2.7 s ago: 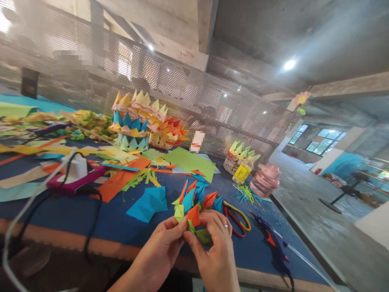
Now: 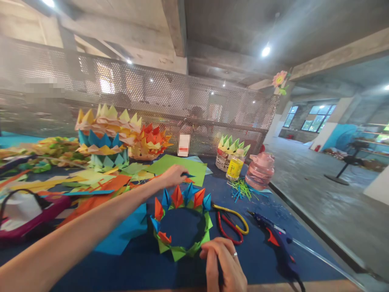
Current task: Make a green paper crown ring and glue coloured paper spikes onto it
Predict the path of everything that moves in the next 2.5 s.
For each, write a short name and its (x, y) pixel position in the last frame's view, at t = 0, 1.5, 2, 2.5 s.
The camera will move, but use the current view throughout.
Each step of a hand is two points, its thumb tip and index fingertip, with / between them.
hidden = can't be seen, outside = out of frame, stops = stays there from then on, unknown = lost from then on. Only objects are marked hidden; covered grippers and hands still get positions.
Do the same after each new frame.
folded blue paper spike: (188, 175) (183, 181) (182, 181) (184, 187)
dark blue glue gun: (277, 237) (277, 237) (279, 242) (274, 260)
left hand: (191, 175)/(191, 173) (187, 181)/(185, 184) (187, 181)/(184, 185) (188, 186)/(188, 188)
right hand: (211, 249)/(202, 249) (286, 253)/(291, 257) (289, 252)/(290, 252) (281, 285)/(276, 276)

